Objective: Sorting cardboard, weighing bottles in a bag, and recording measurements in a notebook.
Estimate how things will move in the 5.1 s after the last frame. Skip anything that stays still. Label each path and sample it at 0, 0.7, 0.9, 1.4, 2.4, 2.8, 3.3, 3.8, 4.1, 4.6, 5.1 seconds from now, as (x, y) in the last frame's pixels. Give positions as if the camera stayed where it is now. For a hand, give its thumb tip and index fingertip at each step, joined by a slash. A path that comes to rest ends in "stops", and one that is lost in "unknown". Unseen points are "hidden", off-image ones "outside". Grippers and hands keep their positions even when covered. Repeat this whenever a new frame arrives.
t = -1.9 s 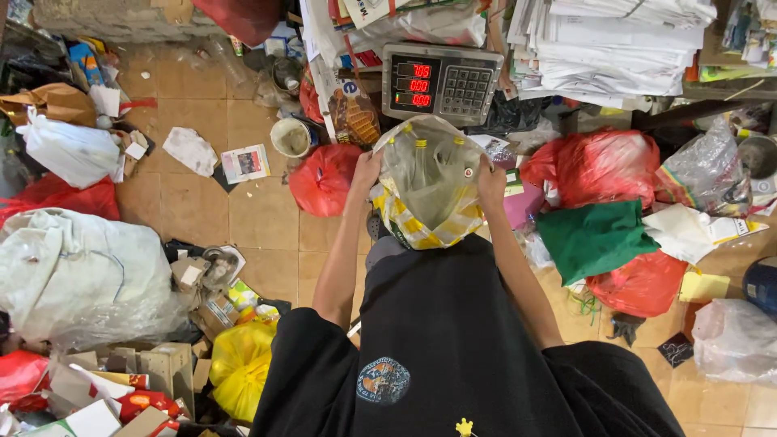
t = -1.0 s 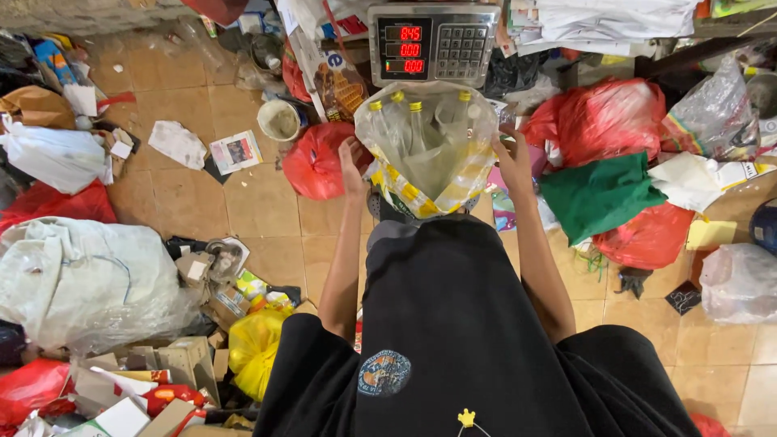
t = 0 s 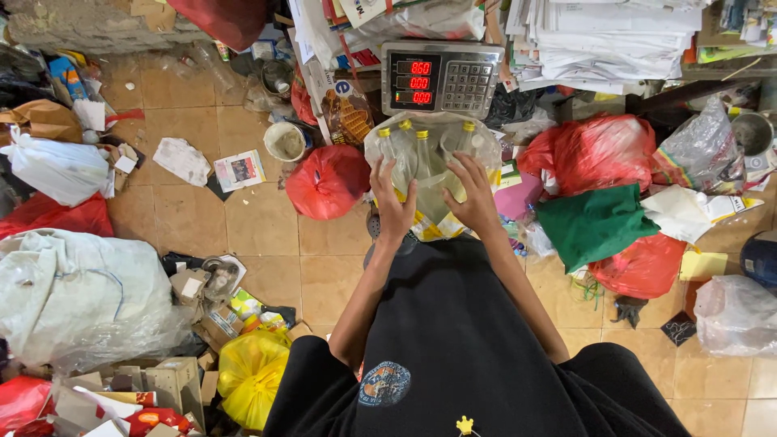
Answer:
left hand: (414, 181)/(392, 160) (419, 148)/(414, 128) (423, 135)/(420, 112) (421, 114)/(410, 90) (374, 94)/(368, 75) (384, 92)/(379, 72) (405, 124)/(399, 105) (425, 140)/(419, 127) (425, 145)/(420, 131) (426, 147)/(422, 134) (423, 150)/(419, 135)
right hand: (443, 191)/(449, 163) (465, 117)/(483, 78) (463, 101)/(482, 67) (453, 110)/(464, 74) (448, 121)/(454, 81) (459, 120)/(459, 81) (452, 113)/(463, 75) (439, 123)/(447, 88) (434, 123)/(438, 88) (438, 133)/(446, 98) (435, 124)/(442, 90)

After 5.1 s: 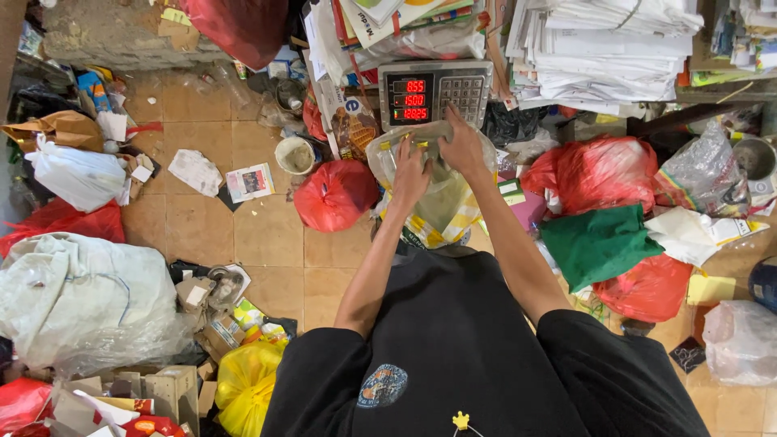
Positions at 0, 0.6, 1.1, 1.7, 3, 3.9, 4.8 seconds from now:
notebook with lime green cover: (371, 6) (371, 6) (371, 6) outside (480, 268) (497, 328) (394, 290)
blue pencil: hidden hidden hidden hidden hidden (469, 266) (412, 272)
left hand: (429, 162)/(426, 148) (411, 164)/(408, 145) (393, 74)/(366, 45) (375, 47)/(386, 26) (454, 289)/(457, 243) (455, 290)/(442, 277) (392, 258)/(390, 250)
right hand: (442, 137)/(448, 106) (428, 172)/(436, 137) (424, 141)/(435, 105) (438, 129)/(445, 102) (500, 237)/(470, 228) (483, 296)/(514, 265) (439, 268)/(439, 258)

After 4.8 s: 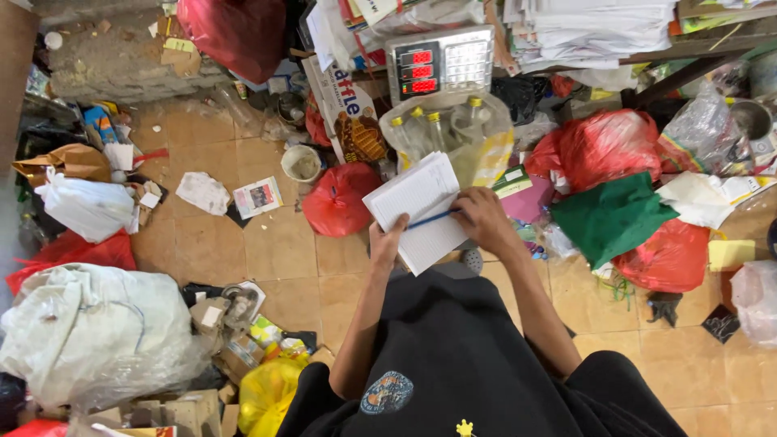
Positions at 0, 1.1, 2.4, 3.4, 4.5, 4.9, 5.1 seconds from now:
notebook with lime green cover: (419, 212) (421, 183) (430, 181) (467, 224) (495, 226) (491, 224) (488, 228)
blue pencil: (431, 220) (486, 148) (451, 143) (470, 170) (518, 204) (519, 222) (519, 224)
left hand: (408, 217)/(405, 211) (407, 196)/(405, 185) (405, 178)/(428, 178) (439, 215)/(460, 217) (468, 223)/(479, 217) (466, 221)/(475, 206) (467, 223)/(475, 211)
right hand: (458, 213)/(457, 202) (453, 172)/(473, 165) (463, 164)/(462, 157) (462, 140)/(463, 147) (500, 170)/(507, 164) (485, 176)/(496, 177) (483, 180)/(493, 179)

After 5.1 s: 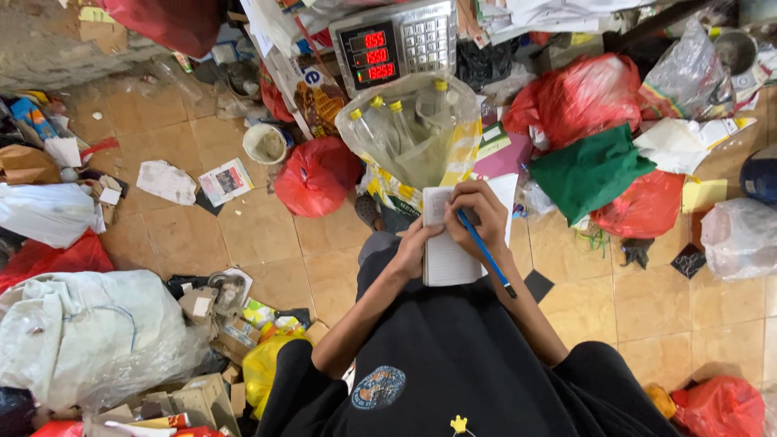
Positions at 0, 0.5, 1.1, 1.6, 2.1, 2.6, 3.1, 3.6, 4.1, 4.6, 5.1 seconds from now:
notebook with lime green cover: (459, 233) (461, 229) (453, 221) (454, 218) (455, 222) (439, 226) (417, 229) (394, 233) (399, 237) (410, 240) (433, 236)
blue pencil: (486, 251) (501, 242) (501, 260) (512, 236) (522, 239) (495, 244) (467, 253) (442, 254) (441, 269) (464, 268) (504, 257)
left hand: (438, 226)/(446, 210) (441, 226)/(442, 202) (417, 220)/(430, 201) (422, 222)/(441, 204) (423, 226)/(440, 211) (407, 226)/(425, 208) (387, 230)/(404, 209) (375, 234)/(385, 216) (380, 244)/(389, 225) (394, 246)/(401, 224) (420, 246)/(425, 223)
right hand: (446, 202)/(457, 204) (447, 200)/(461, 204) (427, 221)/(447, 227) (429, 213)/(452, 216) (436, 214)/(460, 220) (418, 214)/(442, 221) (393, 216)/(414, 226) (371, 215)/(391, 229) (376, 223)/(394, 235) (395, 223)/(414, 237) (429, 216)/(453, 231)

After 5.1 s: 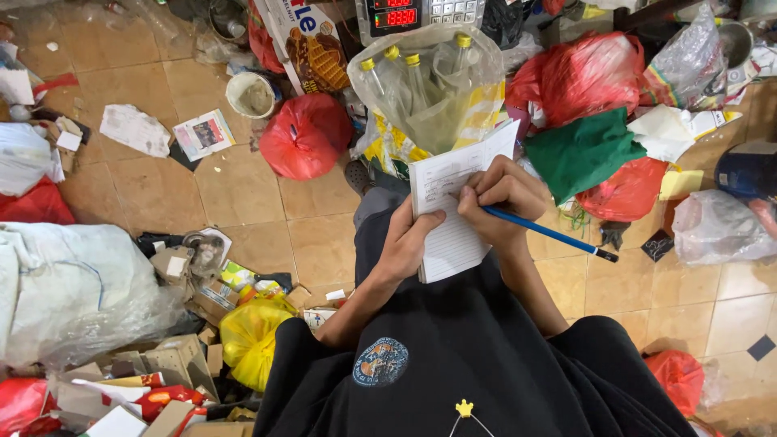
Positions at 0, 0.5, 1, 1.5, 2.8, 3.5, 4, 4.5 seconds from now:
notebook with lime green cover: (455, 206) (477, 209) (476, 208) (447, 210) (421, 200) (444, 189) (452, 179) (449, 175)
blue pencil: (543, 231) (583, 214) (598, 227) (552, 243) (525, 229) (559, 211) (569, 197) (571, 186)
left hand: (441, 216)/(448, 192) (466, 218)/(469, 197) (469, 218)/(470, 199) (442, 224)/(444, 204) (417, 217)/(421, 196) (442, 205)/(443, 183) (449, 194)/(450, 173) (450, 191)/(452, 170)
right hand: (463, 183)/(490, 201) (505, 182)/(532, 199) (519, 181)/(543, 198) (476, 193)/(501, 208) (460, 179)/(481, 201) (486, 163)/(510, 183) (496, 149)/(520, 170) (505, 144)/(527, 164)

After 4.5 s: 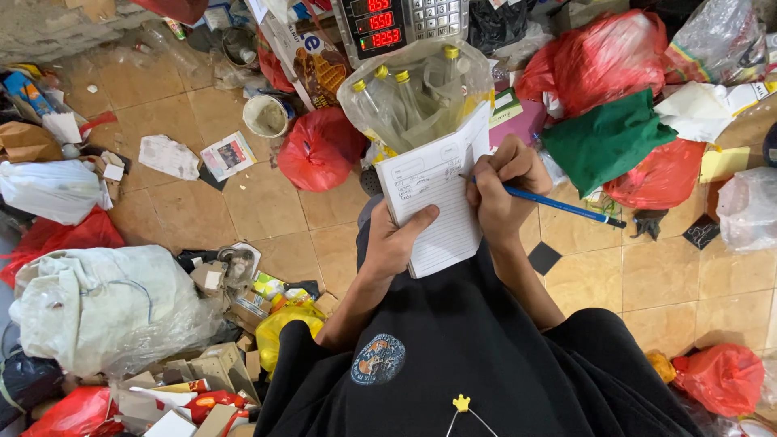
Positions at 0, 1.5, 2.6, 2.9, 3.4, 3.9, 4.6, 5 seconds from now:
notebook with lime green cover: (433, 195) (432, 203) (408, 212) (383, 208) (348, 185) (327, 114) outside outside
blue pencil: (551, 203) (552, 197) (417, 211) (410, 195) (348, 185) hidden hidden hidden
left hand: (435, 211)/(436, 190) (434, 217)/(436, 195) (382, 190)/(409, 177) (347, 190)/(378, 175) (326, 166)/(355, 157) (325, 123)/(313, 99) outside (376, 92)/(369, 71)
right hand: (482, 164)/(505, 183) (488, 167)/(509, 184) (417, 184)/(384, 163) (399, 175)/(394, 140) (349, 179)/(373, 129) (357, 149)/(367, 111) outside (458, 77)/(471, 57)

